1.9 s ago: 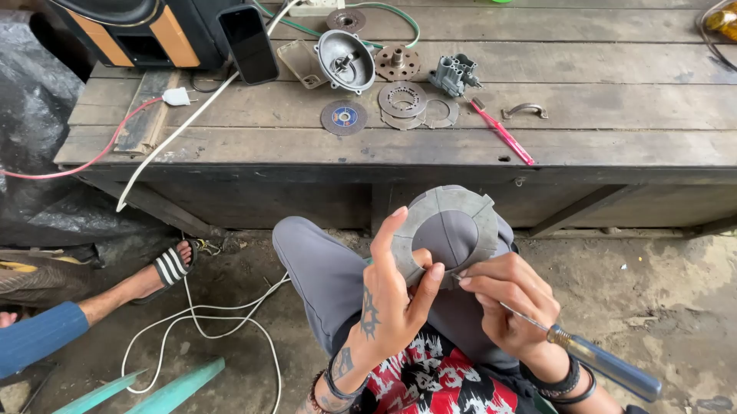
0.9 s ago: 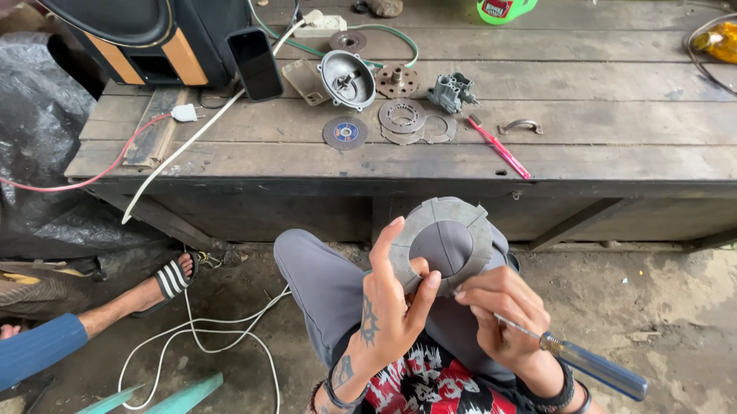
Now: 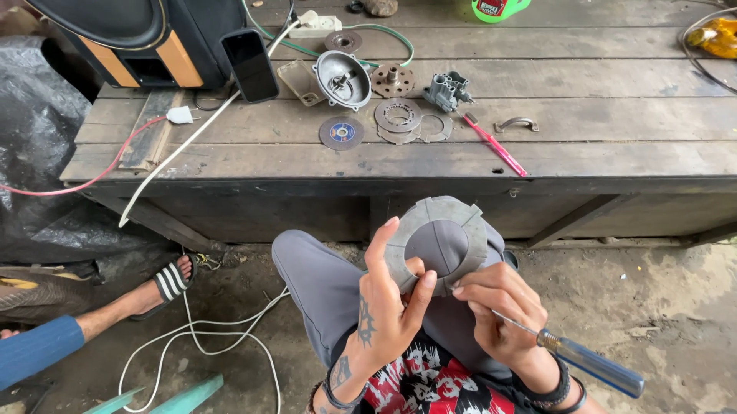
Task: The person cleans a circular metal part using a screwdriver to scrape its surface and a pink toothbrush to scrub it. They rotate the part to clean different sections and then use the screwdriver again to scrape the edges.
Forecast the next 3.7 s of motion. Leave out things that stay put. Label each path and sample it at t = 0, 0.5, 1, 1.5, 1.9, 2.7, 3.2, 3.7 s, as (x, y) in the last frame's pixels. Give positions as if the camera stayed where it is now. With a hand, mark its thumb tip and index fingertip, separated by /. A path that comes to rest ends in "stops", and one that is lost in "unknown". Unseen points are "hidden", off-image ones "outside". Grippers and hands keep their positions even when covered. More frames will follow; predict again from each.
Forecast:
grey metal clutch plate ring: (436, 245) (436, 246) (435, 246) (436, 247) (438, 249) (436, 250) (432, 262) (437, 279)
blue-handled screwdriver: (548, 340) (548, 341) (548, 342) (548, 340) (550, 346) (557, 347) (585, 313) (576, 321)
left hand: (427, 273)/(389, 222) (428, 274)/(390, 223) (427, 273)/(389, 223) (428, 276)/(389, 225) (427, 276)/(391, 225) (429, 278)/(389, 228) (436, 291)/(385, 246) (408, 275)/(402, 226)
right hand: (465, 293)/(459, 293) (464, 294)/(459, 296) (463, 297)/(461, 301) (464, 292)/(460, 294) (466, 299)/(462, 303) (480, 309)/(468, 313) (518, 272)/(503, 270) (511, 274)/(500, 269)

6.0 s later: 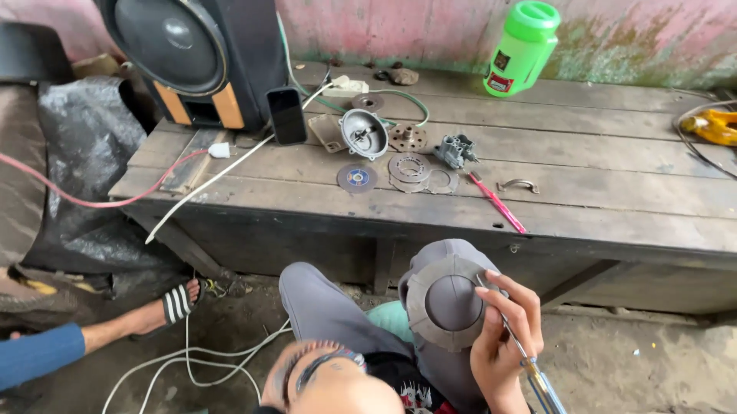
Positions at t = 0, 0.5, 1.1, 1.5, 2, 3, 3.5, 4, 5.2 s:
grey metal clutch plate ring: (453, 302) (444, 311) (447, 316) (449, 313) (449, 317) (450, 318) (449, 317) (449, 320) (432, 318)
blue-handled screwdriver: (527, 361) (516, 365) (537, 345) (534, 355) (535, 348) (536, 353) (535, 358) (536, 351) (592, 328)
left hand: (364, 345)/(354, 368) (424, 294)/(420, 279) (432, 303)/(433, 289) (432, 303)/(433, 288) (434, 306)/(434, 291) (434, 307)/(434, 292) (434, 305)/(433, 291) (433, 306)/(432, 293) (406, 312)/(405, 302)
right hand: (489, 301)/(478, 291) (477, 308)/(467, 298) (475, 299)/(462, 294) (472, 303)/(462, 300) (474, 298)/(464, 293) (475, 300)/(464, 297) (474, 304)/(462, 303) (474, 299)/(462, 296) (525, 294)/(502, 294)

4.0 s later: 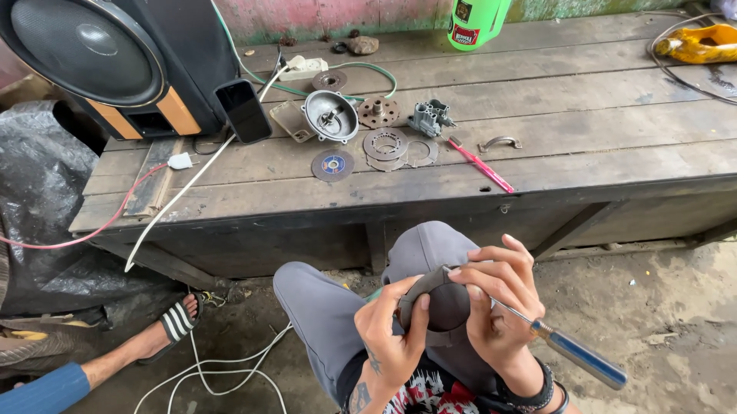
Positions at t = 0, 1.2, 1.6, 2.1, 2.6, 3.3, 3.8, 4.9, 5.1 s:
grey metal clutch plate ring: (443, 307) (426, 306) (433, 314) (434, 310) stops
blue-handled screwdriver: (538, 327) (592, 293) (549, 324) (540, 338) (538, 328) (541, 325) (539, 339) (538, 337) (540, 330)
left hand: (425, 294)/(422, 281) (398, 304)/(396, 293) (407, 323)/(402, 300) (421, 304)/(422, 286) stops
right hand: (466, 281)/(453, 280) (519, 267)/(494, 270) (478, 288)/(463, 286) (464, 293)/(453, 294) (463, 285)/(451, 284) (464, 283)/(454, 280) (467, 291)/(454, 292) (466, 289)/(451, 291) (468, 282)/(454, 283)

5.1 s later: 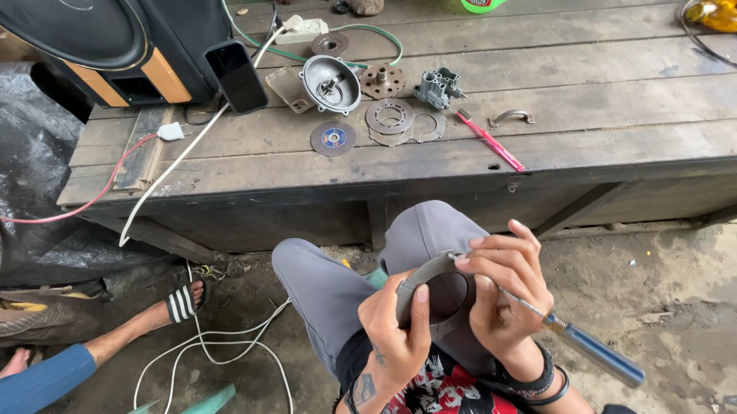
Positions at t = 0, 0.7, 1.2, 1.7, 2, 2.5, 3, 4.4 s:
grey metal clutch plate ring: (440, 294) (439, 298) (438, 296) (436, 295) (429, 297) stops
blue-handled screwdriver: (550, 321) (493, 314) (485, 329) (636, 291) (696, 289) (461, 121) (447, 133) (447, 133)
pink toothbrush: (491, 140) (491, 140) (491, 140) (491, 140) (491, 140) (491, 140) (493, 139) (513, 255)
left hand: (424, 288)/(425, 277) (426, 289)/(425, 278) (423, 290)/(424, 279) (414, 290)/(417, 278) (409, 292)/(413, 278) (404, 299)/(409, 282) (405, 299)/(411, 284) (416, 294)/(419, 278)
right hand: (475, 269)/(460, 269) (476, 269)/(461, 270) (473, 280)/(457, 280) (469, 268)/(452, 266) (490, 275)/(471, 277) (459, 158)/(468, 164) (485, 144)/(493, 137) (473, 264)/(500, 260)

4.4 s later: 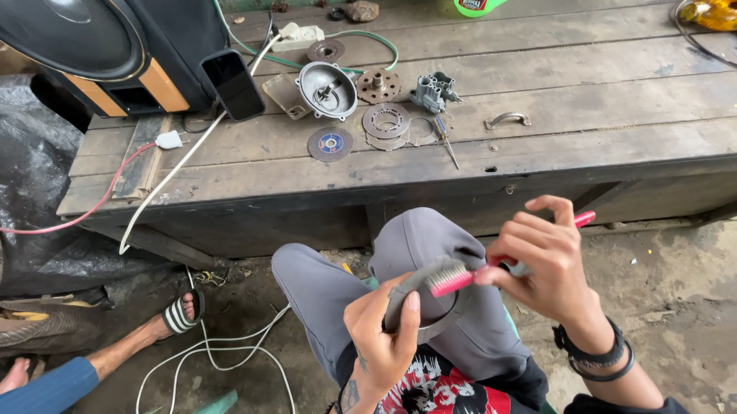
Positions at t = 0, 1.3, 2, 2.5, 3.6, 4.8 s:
grey metal clutch plate ring: (427, 301) (418, 328) (438, 335) (435, 335) (431, 329) (427, 337)
pink toothbrush: (509, 256) (449, 171) (501, 150) (425, 167) (451, 136) (454, 146)
left hand: (415, 295)/(418, 279) (348, 348)/(403, 276) (409, 272)/(453, 265) (403, 272)/(458, 258) (402, 266)/(458, 256) (382, 377)/(430, 260)
right hand: (471, 266)/(498, 261) (424, 230)/(450, 216) (438, 234)/(481, 237) (412, 223)/(437, 228) (411, 221)/(445, 218) (410, 230)/(445, 225)

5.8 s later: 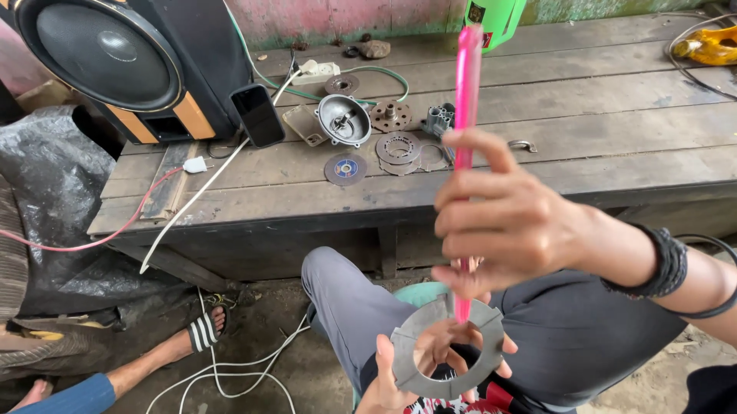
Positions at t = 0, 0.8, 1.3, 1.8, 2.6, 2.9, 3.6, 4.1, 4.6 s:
grey metal clutch plate ring: (448, 346) (416, 339) (408, 327) (415, 322) (389, 324) (398, 329) (387, 323) (392, 328) (384, 317)
pink toothbrush: (465, 175) (476, 184) (510, 366) (486, 378) (486, 367) (485, 365) (487, 360) (491, 353) (486, 349)
left hand: (369, 338)/(494, 338) (383, 277)/(429, 269) (351, 294)/(402, 254) (450, 391)/(384, 322) (361, 340)/(364, 272) (353, 331)/(377, 262) (366, 345)/(364, 272) (358, 337)/(368, 264) (440, 390)/(356, 321)
right hand: (429, 263)/(462, 260) (446, 207)/(475, 216) (500, 347)/(502, 381) (482, 349)/(496, 413) (479, 356)/(483, 376) (476, 355)/(483, 375) (472, 353)/(480, 372) (472, 349)/(473, 364) (472, 345)/(476, 365)

